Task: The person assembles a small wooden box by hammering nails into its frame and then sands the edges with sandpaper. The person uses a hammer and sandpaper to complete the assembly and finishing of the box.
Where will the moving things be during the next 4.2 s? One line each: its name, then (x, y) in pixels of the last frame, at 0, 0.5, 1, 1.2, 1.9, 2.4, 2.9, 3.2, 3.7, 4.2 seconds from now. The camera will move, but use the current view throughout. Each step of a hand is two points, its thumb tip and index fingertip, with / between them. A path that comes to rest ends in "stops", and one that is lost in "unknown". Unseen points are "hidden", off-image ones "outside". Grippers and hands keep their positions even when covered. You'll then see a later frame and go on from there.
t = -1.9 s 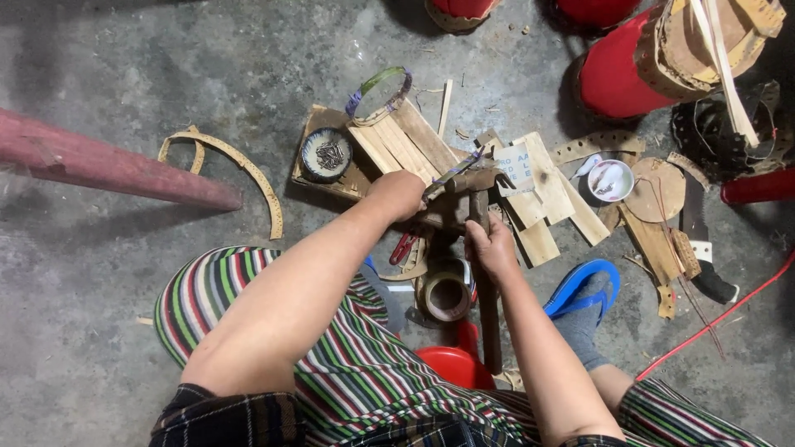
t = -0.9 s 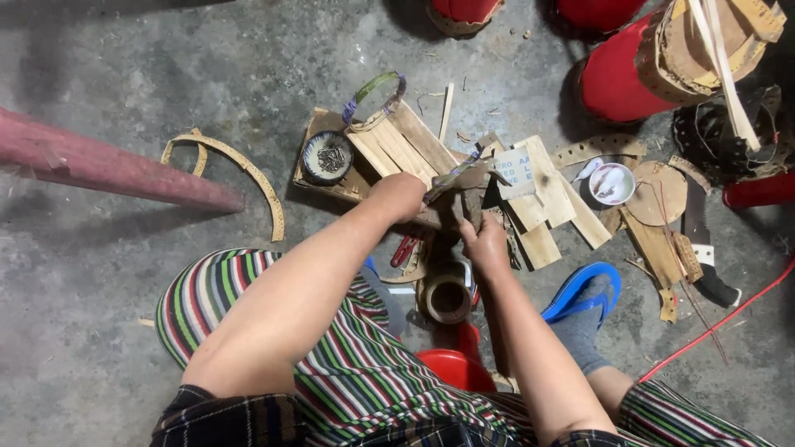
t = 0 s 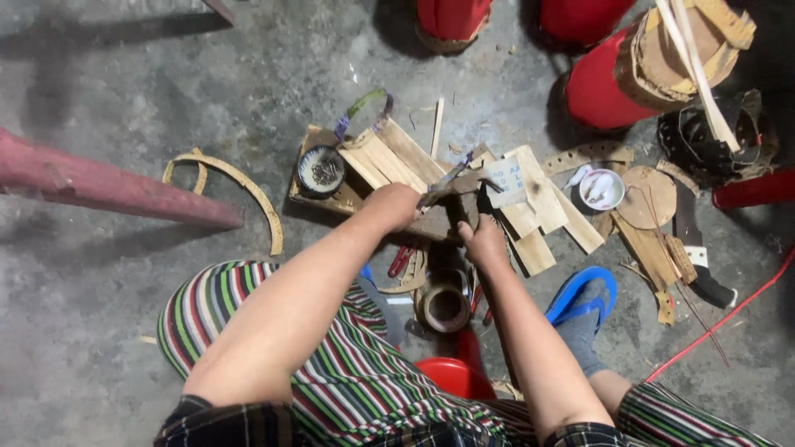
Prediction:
claw hammer with wooden handle: (472, 223) (472, 227) (520, 253) (539, 265) (523, 317) stops
wooden slat box frame with two hoops: (394, 159) (392, 158) (390, 161) (391, 163) (390, 170) (395, 162) (470, 152) (524, 164) (533, 196) (512, 181)
sandpaper sheet, maroon with printed back: (506, 181) (506, 181) (506, 181) (506, 181) (513, 180) (493, 142) (523, 193) (581, 199) (607, 195) (650, 190)
left hand: (412, 216)/(407, 211) (414, 217)/(408, 210) (405, 223)/(403, 219) (402, 215)/(403, 216) (383, 190)/(361, 200) (391, 198)/(384, 196) (423, 194)/(425, 172) (428, 163)/(465, 164) (474, 151)/(526, 147) (453, 149)/(517, 139)
right hand: (456, 225)/(471, 225) (453, 225)/(465, 227) (508, 242)/(523, 245) (528, 259)/(539, 268) (487, 224)/(490, 201) (485, 181)/(496, 159) (513, 169)/(510, 174) (559, 168)/(559, 173) (596, 180)/(615, 170) (611, 213)/(592, 198)

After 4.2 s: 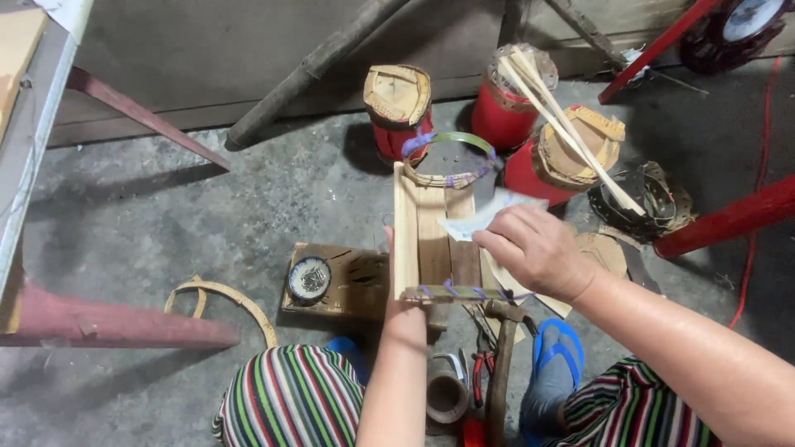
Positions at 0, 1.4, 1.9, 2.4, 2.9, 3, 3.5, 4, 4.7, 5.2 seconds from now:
wooden slat box frame with two hoops: (436, 233) (451, 257) (453, 256) (446, 255) (439, 261) (440, 263) (450, 267) (449, 272) stops
sandpaper sheet, maroon with printed back: (491, 216) (471, 237) (464, 242) (456, 253) (444, 259) (456, 236) (443, 280) (443, 290) (445, 219) (450, 274)
left hand: (385, 214)/(435, 202) (394, 232)/(438, 237) (388, 236)/(441, 231) (392, 237)/(442, 236) (378, 242)/(431, 241) (383, 231)/(437, 243) (408, 241)/(446, 244) (403, 244)/(448, 243) (392, 248)/(426, 240) (394, 245)/(429, 242)
right hand: (483, 238)/(474, 232) (498, 258)/(468, 247) (484, 259)/(456, 253) (476, 264)/(444, 269) (477, 267)/(441, 263) (471, 256)/(446, 238) (472, 297)/(460, 301) (477, 293)/(466, 295) (479, 249)/(461, 240) (484, 279)/(468, 282)

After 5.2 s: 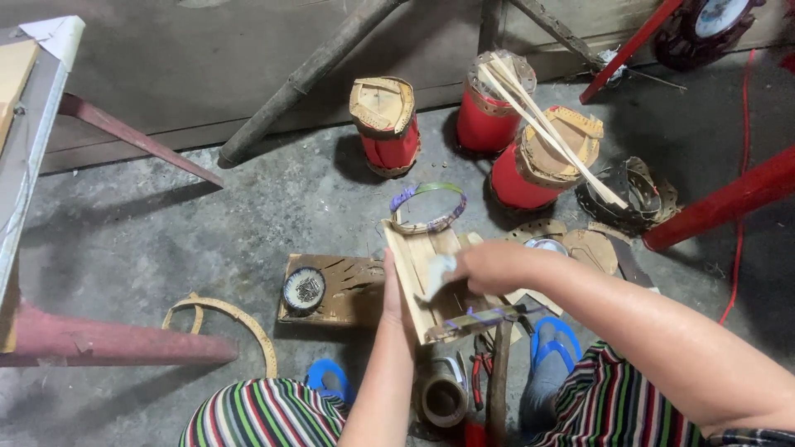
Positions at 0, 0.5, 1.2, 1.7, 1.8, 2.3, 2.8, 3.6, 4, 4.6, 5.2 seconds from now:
wooden slat box frame with two hoops: (436, 273) (447, 276) (444, 267) (464, 274) (469, 277) (488, 275) (439, 242) (447, 223) (454, 222) (435, 242) (435, 209)
sandpaper sheet, maroon with printed back: (439, 274) (461, 259) (443, 243) (461, 236) (463, 238) (473, 246) (472, 205) (518, 170) (526, 164) (475, 203) (448, 233)
left hand: (384, 250)/(419, 245) (394, 249)/(429, 248) (413, 246)/(404, 241) (408, 242)/(404, 244) (412, 246)/(412, 249) (442, 272)/(441, 251) (418, 261)/(412, 246) (421, 258)/(402, 252) (426, 263)/(408, 246) (424, 269)/(408, 246) (403, 260)/(401, 239)
right hand: (473, 278)/(459, 282) (490, 268)/(486, 270) (454, 277)/(459, 269) (472, 263)/(474, 259) (479, 265)/(483, 261) (506, 265)/(499, 261) (473, 234)/(445, 219) (488, 209)/(470, 181) (501, 195)/(481, 169) (461, 238)/(440, 216) (445, 261)/(417, 246)

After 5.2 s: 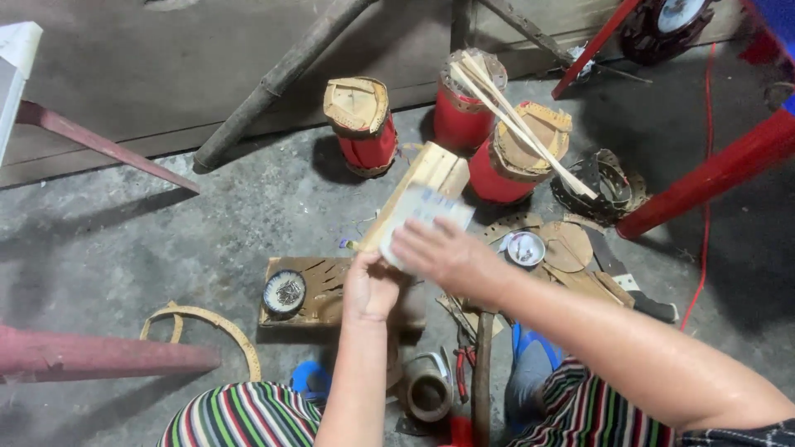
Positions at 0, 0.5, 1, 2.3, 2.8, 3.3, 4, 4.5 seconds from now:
wooden slat box frame with two hoops: (414, 199) (406, 200) (410, 219) (371, 229) (368, 236) (368, 238) (365, 237) (362, 234)
sandpaper sheet, maroon with printed back: (426, 221) (442, 211) (496, 195) (466, 225) stops
loose brown wooden slat: (450, 272) (450, 272) (450, 272) (450, 272) (450, 272) (450, 272) (450, 272) (416, 221)
left hand: (383, 249)/(382, 230) (368, 247)/(378, 231) (396, 258)/(392, 229) (341, 263)/(340, 250) (339, 280)/(334, 283) stops
right hand: (425, 249)/(396, 235) (451, 226)/(420, 214) (506, 197)/(501, 159) (411, 240)/(414, 235) (409, 262)/(410, 254) (416, 269)/(421, 245) (405, 263)/(407, 250) (440, 264)/(451, 243)

